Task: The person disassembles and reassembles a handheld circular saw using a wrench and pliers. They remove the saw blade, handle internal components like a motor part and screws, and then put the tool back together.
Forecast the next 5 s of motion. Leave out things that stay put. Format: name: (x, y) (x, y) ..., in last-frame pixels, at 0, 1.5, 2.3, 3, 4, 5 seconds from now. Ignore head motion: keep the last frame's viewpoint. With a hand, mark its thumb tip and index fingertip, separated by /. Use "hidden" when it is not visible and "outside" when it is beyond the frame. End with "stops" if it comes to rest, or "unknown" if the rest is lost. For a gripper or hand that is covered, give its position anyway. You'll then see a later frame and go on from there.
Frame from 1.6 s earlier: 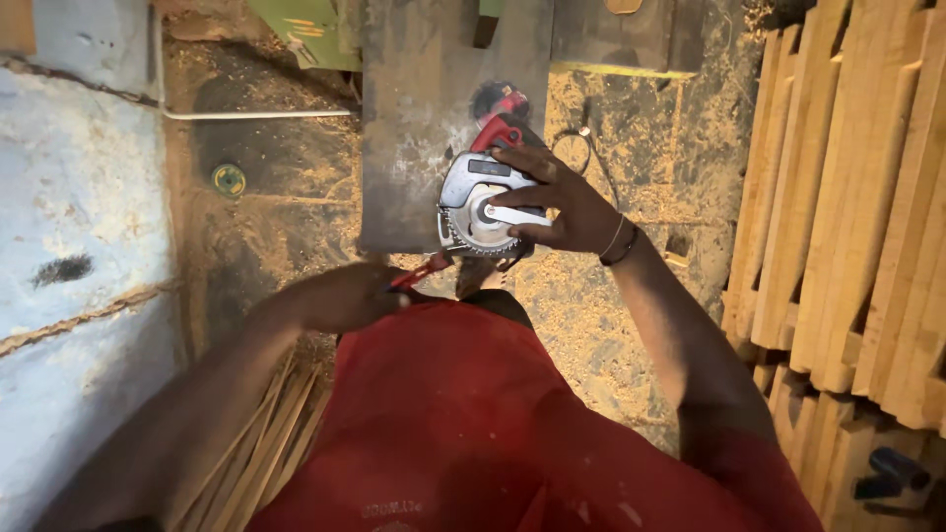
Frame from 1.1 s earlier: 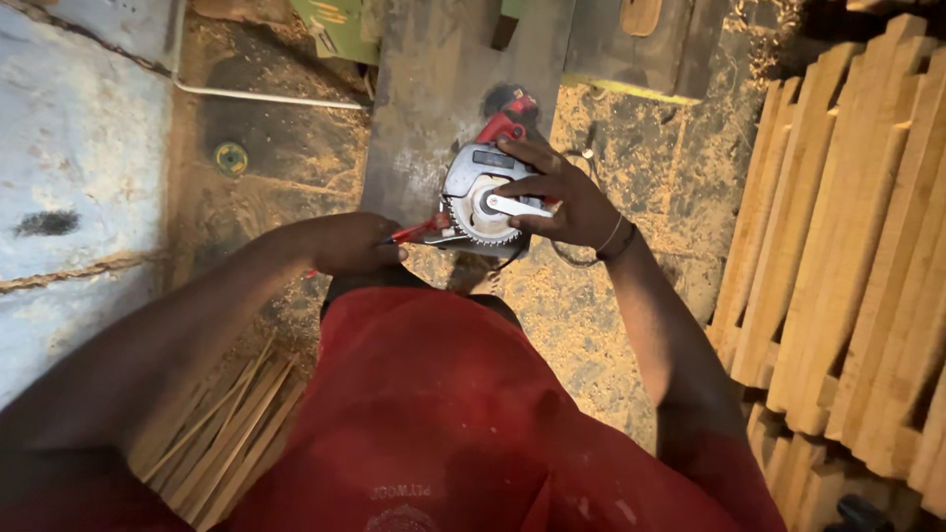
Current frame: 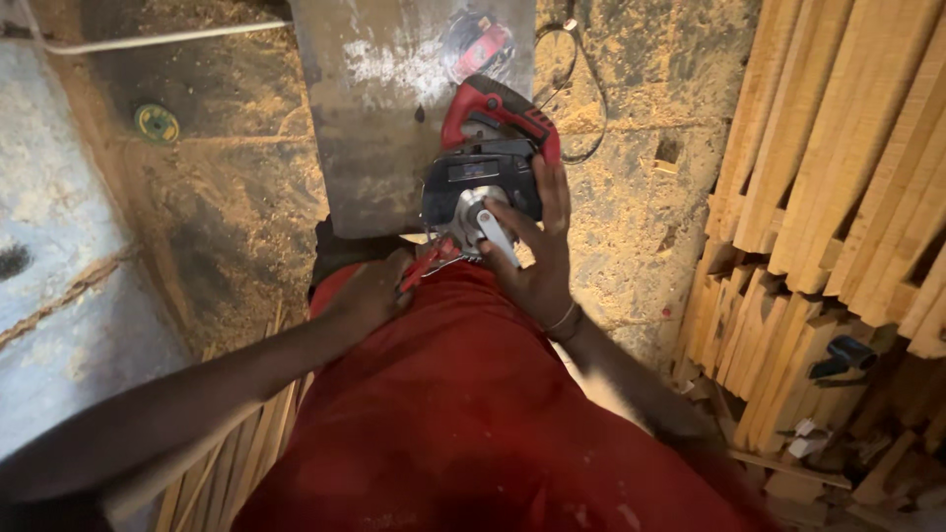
red and grey circular saw: (488, 171) (473, 197) (491, 201) (491, 201) (491, 201) (478, 202)
flat silver wrench: (500, 239) (413, 266) (511, 193) (439, 231) (506, 246) (441, 205)
red pliers with blue grips: (423, 266) (386, 141) (416, 221) stops
fine-toothed silver saw blade: (479, 225) (445, 262) (474, 259) stops
left hand: (413, 292)/(406, 269) (389, 178)/(397, 173) (543, 133)/(552, 125) (414, 256)/(410, 237) (529, 297)/(533, 299) (405, 185)/(407, 160)
right hand: (480, 243)/(489, 205) (449, 267)/(435, 251) (568, 197)/(572, 188) (466, 318)/(426, 292) (639, 223)/(639, 215) (483, 257)/(491, 231)

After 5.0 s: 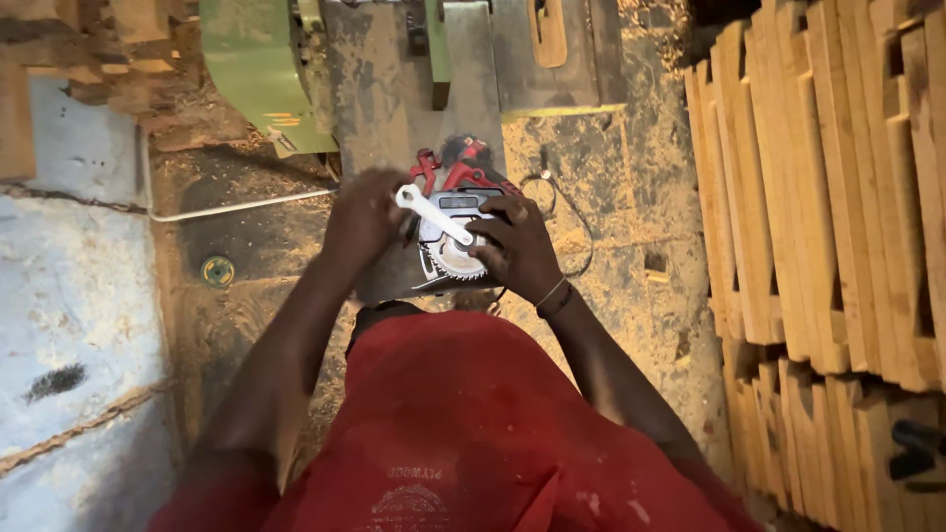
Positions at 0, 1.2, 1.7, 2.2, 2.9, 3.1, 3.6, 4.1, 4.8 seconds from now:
flat silver wrench: (436, 216) (445, 206) (440, 229) (435, 252) (466, 265) (475, 269) (431, 214) (436, 214) (442, 214)
left hand: (410, 201)/(410, 182) (432, 206)/(429, 180) (509, 279)/(510, 277) (418, 283)/(399, 271) (515, 282)/(516, 268) (479, 310)/(477, 300) (416, 231)/(404, 201) (523, 277)/(516, 274) (432, 208)/(419, 181)
right hand: (471, 253)/(473, 226) (492, 223)/(491, 213) (582, 215)/(576, 210) (489, 219)/(490, 204) (575, 220)/(593, 197) (566, 227)/(569, 208) (487, 211)/(486, 193) (570, 242)/(569, 223) (528, 229)/(528, 218)

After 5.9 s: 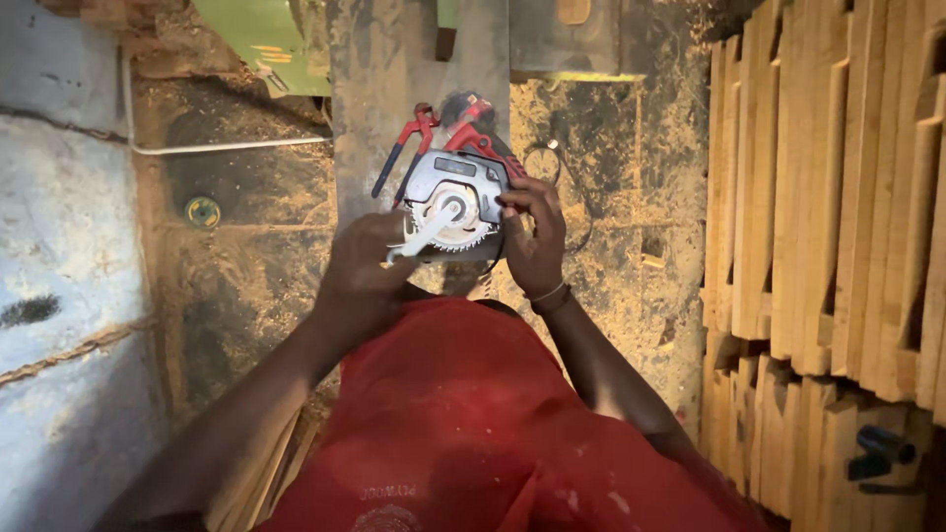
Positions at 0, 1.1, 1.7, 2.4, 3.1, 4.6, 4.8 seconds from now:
flat silver wrench: (426, 233) (485, 193) (455, 202) (418, 213) (483, 196) (388, 90) (388, 86)
small dark round blade flange: (452, 207) hidden hidden hidden (450, 213) hidden (498, 98)
left hand: (416, 279)/(418, 260) (502, 168)/(512, 157) (496, 274)/(527, 239) (390, 224)/(393, 205) (485, 180)/(506, 174) (372, 98)/(373, 89) (374, 93)/(376, 82)
right hand: (508, 207)/(505, 198) (462, 224)/(483, 217) (529, 232)/(531, 223) (450, 227)/(448, 204) (462, 221)/(484, 212) (469, 149)/(465, 162) (505, 84)/(505, 92)

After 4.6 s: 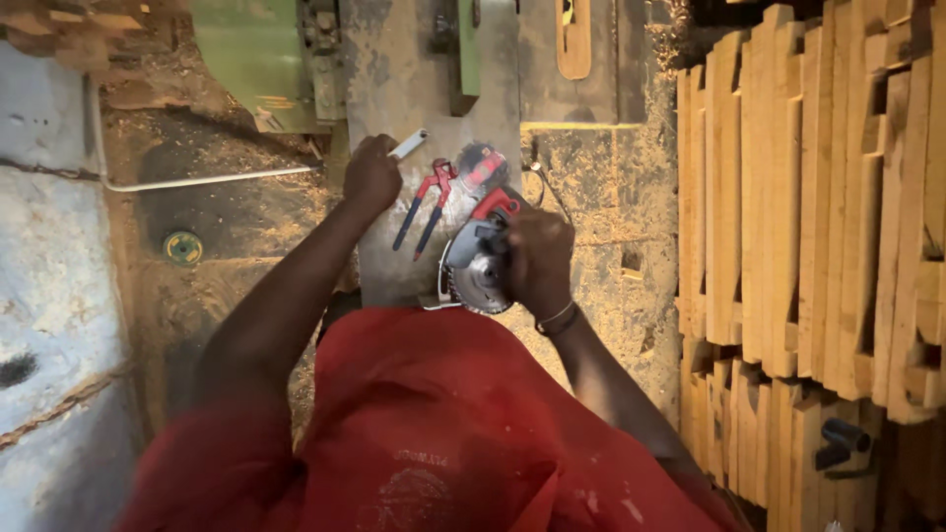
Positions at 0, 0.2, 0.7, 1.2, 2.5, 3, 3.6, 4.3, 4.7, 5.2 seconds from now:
fine-toothed silver saw blade: (482, 281) (482, 281) (482, 281) (490, 276) (385, 271) (373, 71) (385, 47) stops
saw blade with red label: (482, 167) (482, 167) (482, 167) (523, 171) (588, 234) (586, 260) (520, 271) (494, 329) (459, 300) (466, 297)
small dark round blade flange: hidden (519, 160) (479, 116) stops
left hand: (391, 157)/(392, 148) (393, 152)/(396, 141) (410, 191)/(406, 178) (479, 318)/(488, 275) (366, 290)/(358, 285) (355, 88)/(354, 79) (457, 245)/(491, 240) (466, 335)/(461, 312) (432, 316)/(432, 299) (441, 310)/(415, 302)
right hand: (516, 228)/(508, 236) (527, 148)/(524, 153) (488, 147)/(527, 127) (526, 166)/(534, 167) (606, 234)/(605, 230) (601, 283)/(605, 272) (527, 308)/(525, 309) (533, 326)/(534, 299) (530, 289)/(535, 261) (531, 290)/(525, 264)

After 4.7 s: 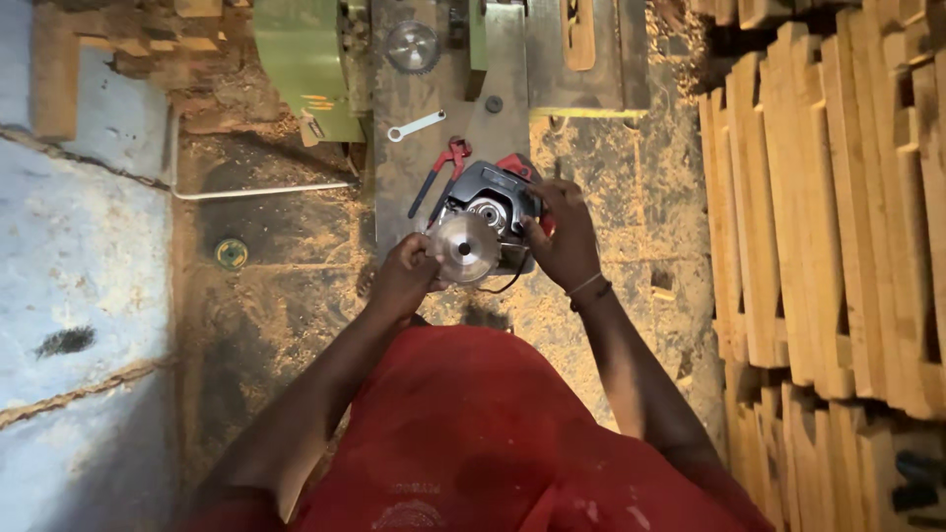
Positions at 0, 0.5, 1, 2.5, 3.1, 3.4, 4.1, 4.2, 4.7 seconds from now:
saw blade with red label: (464, 248) (469, 240) (485, 223) stops
left hand: (438, 262)/(439, 249) (445, 250)/(421, 243) (463, 234)/(425, 232) (462, 220)/(445, 187) (453, 217)/(439, 189) (406, 138)/(402, 124) (516, 110)/(521, 104) (514, 114)/(520, 110) (490, 174)/(486, 158)
right hand: (528, 223)/(531, 190) (531, 230)/(524, 202) (496, 271)/(505, 227) (475, 235)/(489, 197) (469, 232)/(486, 191) (507, 209)/(536, 182) (545, 255)/(564, 238) (551, 251)/(568, 234) (530, 215)/(544, 184)

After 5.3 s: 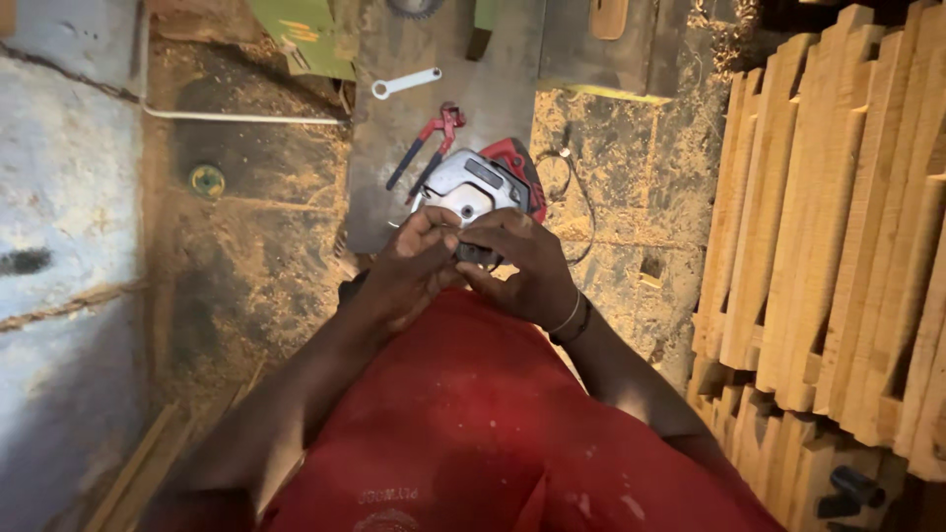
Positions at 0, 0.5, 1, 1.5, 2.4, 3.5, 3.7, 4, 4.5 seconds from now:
flat silver wrench: (406, 81) (406, 81) (406, 81) (406, 81) (406, 81) (409, 78) (418, 82) (428, 133) (448, 241)
small dark round blade flange: (466, 248) (465, 217) (465, 211) stops
left hand: (451, 238)/(454, 222) (421, 210)/(417, 196) (421, 207)/(418, 191) (413, 216)/(405, 197) (407, 210)/(411, 198) (387, 108)/(386, 92) (399, 91)/(398, 69) (392, 105)/(391, 94) (433, 242)/(431, 232)
right hand: (460, 269)/(460, 235) (451, 224)/(455, 207) (456, 217)/(455, 198) (464, 220)/(459, 201) (456, 224)/(457, 204) (451, 217)/(462, 199) (464, 226)/(476, 214) (479, 252)/(491, 245) (448, 271)/(458, 254)

